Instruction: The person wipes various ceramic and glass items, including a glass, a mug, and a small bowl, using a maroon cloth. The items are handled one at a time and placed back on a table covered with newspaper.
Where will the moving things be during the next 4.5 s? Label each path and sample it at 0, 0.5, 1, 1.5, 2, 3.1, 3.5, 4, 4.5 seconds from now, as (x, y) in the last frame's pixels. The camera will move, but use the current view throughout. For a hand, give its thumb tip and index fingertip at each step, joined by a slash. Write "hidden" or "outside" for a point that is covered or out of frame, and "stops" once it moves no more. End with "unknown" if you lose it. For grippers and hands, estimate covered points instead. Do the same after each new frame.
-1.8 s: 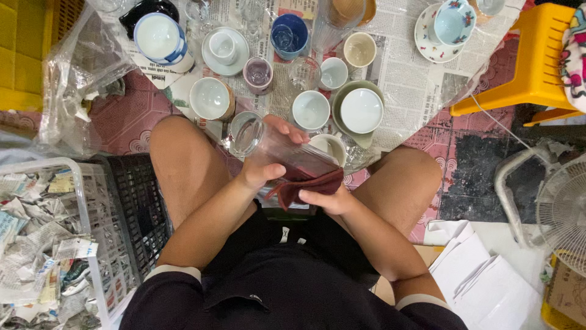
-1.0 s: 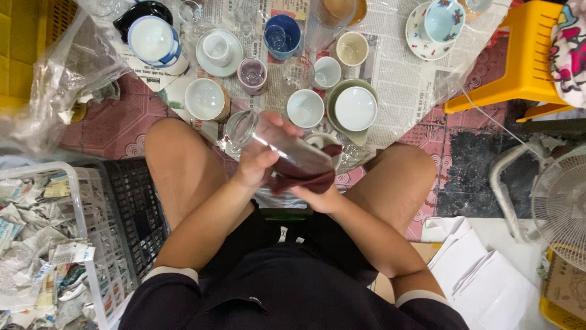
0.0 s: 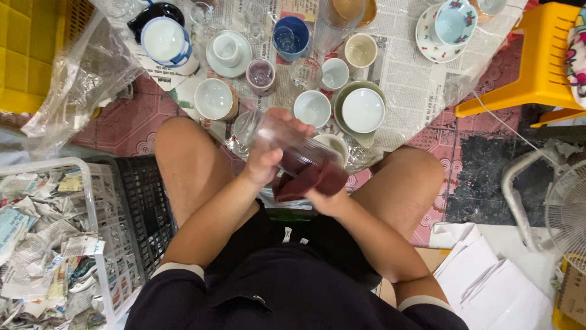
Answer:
right hand: (295, 180)/(291, 157) (298, 184)/(291, 164) (289, 180)/(288, 155) (295, 182)/(291, 163) (294, 178)/(290, 158) (296, 181)/(295, 175) (295, 184)/(296, 164) (293, 181)/(289, 174) (292, 183)/(290, 168)

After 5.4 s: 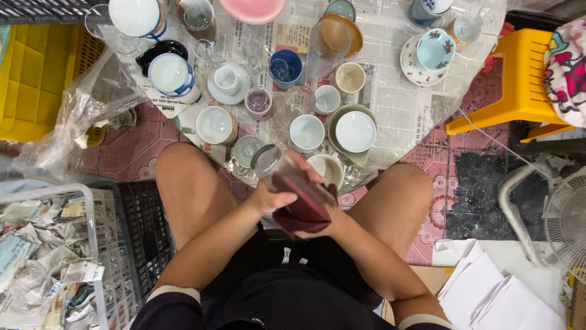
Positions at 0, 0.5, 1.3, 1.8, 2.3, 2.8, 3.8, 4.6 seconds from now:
tall clear ribbed glass: (289, 186) (283, 193) (258, 173) (272, 181) (287, 190) (297, 196) (296, 199) (299, 206)
maroon cloth: (302, 211) (306, 232) (371, 159) (270, 185) (292, 197) (308, 236) (332, 214) (332, 212)
left hand: (296, 197)/(305, 169) (277, 206)/(295, 178) (238, 169)/(268, 144) (288, 168)/(304, 147) (280, 214)/(313, 171) (309, 225)/(323, 195) (305, 221)/(314, 185) (281, 223)/(288, 200)
right hand: (295, 230)/(293, 191) (298, 247)/(282, 218) (334, 224)/(323, 189) (276, 240)/(259, 189) (293, 234)/(300, 178) (325, 256)/(299, 225) (306, 220)/(309, 187) (308, 208)/(303, 191)

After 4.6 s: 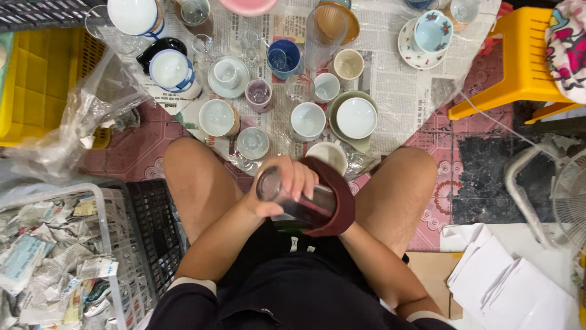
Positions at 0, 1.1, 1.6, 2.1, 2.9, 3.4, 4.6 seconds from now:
tall clear ribbed glass: (295, 193) (310, 177) (311, 183) (315, 176) (291, 179) (303, 184) (295, 196)
maroon cloth: (333, 202) (342, 195) (343, 201) (354, 191) (331, 197) (321, 210) (309, 215)
left hand: (278, 211)/(284, 188) (291, 174)/(294, 132) (300, 200)/(311, 148) (311, 188)/(304, 146) (277, 156)/(283, 134) (288, 174)/(291, 138) (256, 196)/(272, 173)
right hand: (309, 199)/(303, 181) (322, 189)/(323, 166) (314, 194)/(312, 169) (327, 185)/(332, 159) (312, 195)/(316, 167) (300, 213)/(299, 181) (300, 207)/(303, 174)

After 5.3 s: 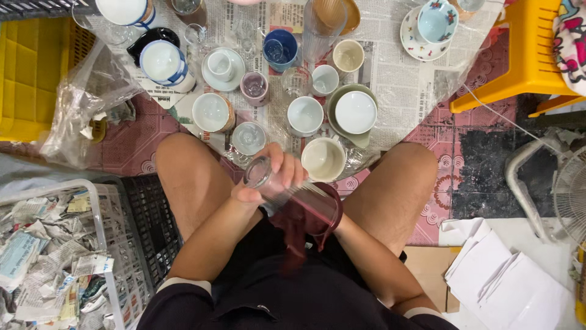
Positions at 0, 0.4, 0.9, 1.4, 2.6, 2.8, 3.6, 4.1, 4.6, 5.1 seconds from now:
tall clear ribbed glass: (293, 193) (292, 181) (285, 196) (326, 202) (345, 198) (343, 205) outside outside outside outside
maroon cloth: (307, 220) (336, 185) (329, 222) (343, 217) (383, 223) (400, 223) (531, 193) (522, 152) (503, 136) (541, 136)
left hand: (256, 196)/(274, 167) (278, 155)/(286, 138) (259, 176)/(280, 164) (343, 238)/(344, 210) (323, 226)/(336, 184) (330, 229)/(366, 188) (502, 26)/outside outside outside (478, 80)/(475, 45)
right hand: (294, 218)/(291, 183) (307, 194)/(317, 158) (306, 229)/(296, 193) (309, 231)/(313, 191) (375, 199)/(372, 177) (390, 217)/(381, 195) (532, 195)/(507, 169) (526, 155)/(510, 123) (503, 124)/(501, 92) (532, 135)/(537, 106)

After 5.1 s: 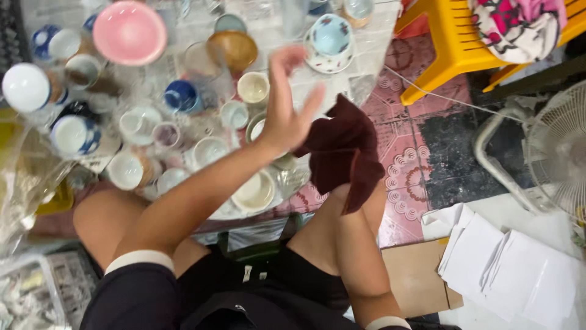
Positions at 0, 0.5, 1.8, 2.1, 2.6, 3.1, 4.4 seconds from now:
maroon cloth: (343, 151) (276, 194) (239, 220) (191, 253) (213, 233) (178, 257) (195, 224)
cream mug with dark blue pattern: (254, 191) (254, 191) (251, 210) (184, 238) (196, 224) (160, 237) (142, 244)
left hand: (318, 93)/(297, 63) (263, 225)/(259, 215) (227, 219)/(225, 221) (164, 233)/(168, 235) (167, 227)/(191, 196) (129, 269)/(161, 204) (101, 262)/(145, 205)
right hand: (329, 154)/(335, 120) (244, 220)/(258, 184) (215, 233)/(216, 220) (172, 277)/(160, 272) (210, 264)/(188, 243) (186, 282)/(166, 263) (199, 241)/(179, 227)

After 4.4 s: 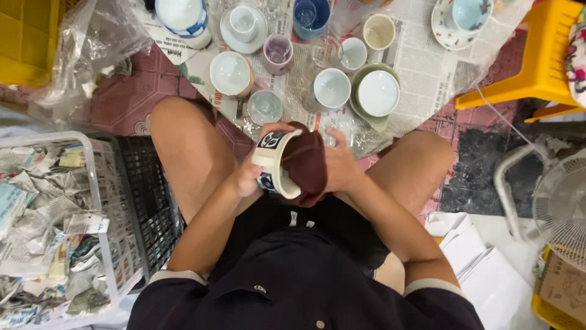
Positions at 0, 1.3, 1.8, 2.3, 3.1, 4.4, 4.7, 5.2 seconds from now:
maroon cloth: (307, 165) (326, 186) (316, 167) (320, 166) (329, 176) (347, 189) (295, 194) (315, 189)
cream mug with dark blue pattern: (277, 164) (313, 164) (292, 160) (304, 151) (320, 158) (314, 190) hidden hidden
left hand: (257, 167)/(290, 127) (310, 188)/(311, 144) (266, 134)/(299, 131) (299, 168)/(303, 130) (303, 170)/(326, 159) (295, 158)/(318, 167) (300, 156)/(324, 154) (303, 184)/(323, 167)
right hand: (300, 182)/(293, 162) (318, 177)/(319, 157) (312, 179)/(311, 167) (306, 182)/(311, 158) (325, 168)/(320, 161) (320, 197)/(328, 147) (277, 234)/(296, 175) (306, 214)/(331, 174)

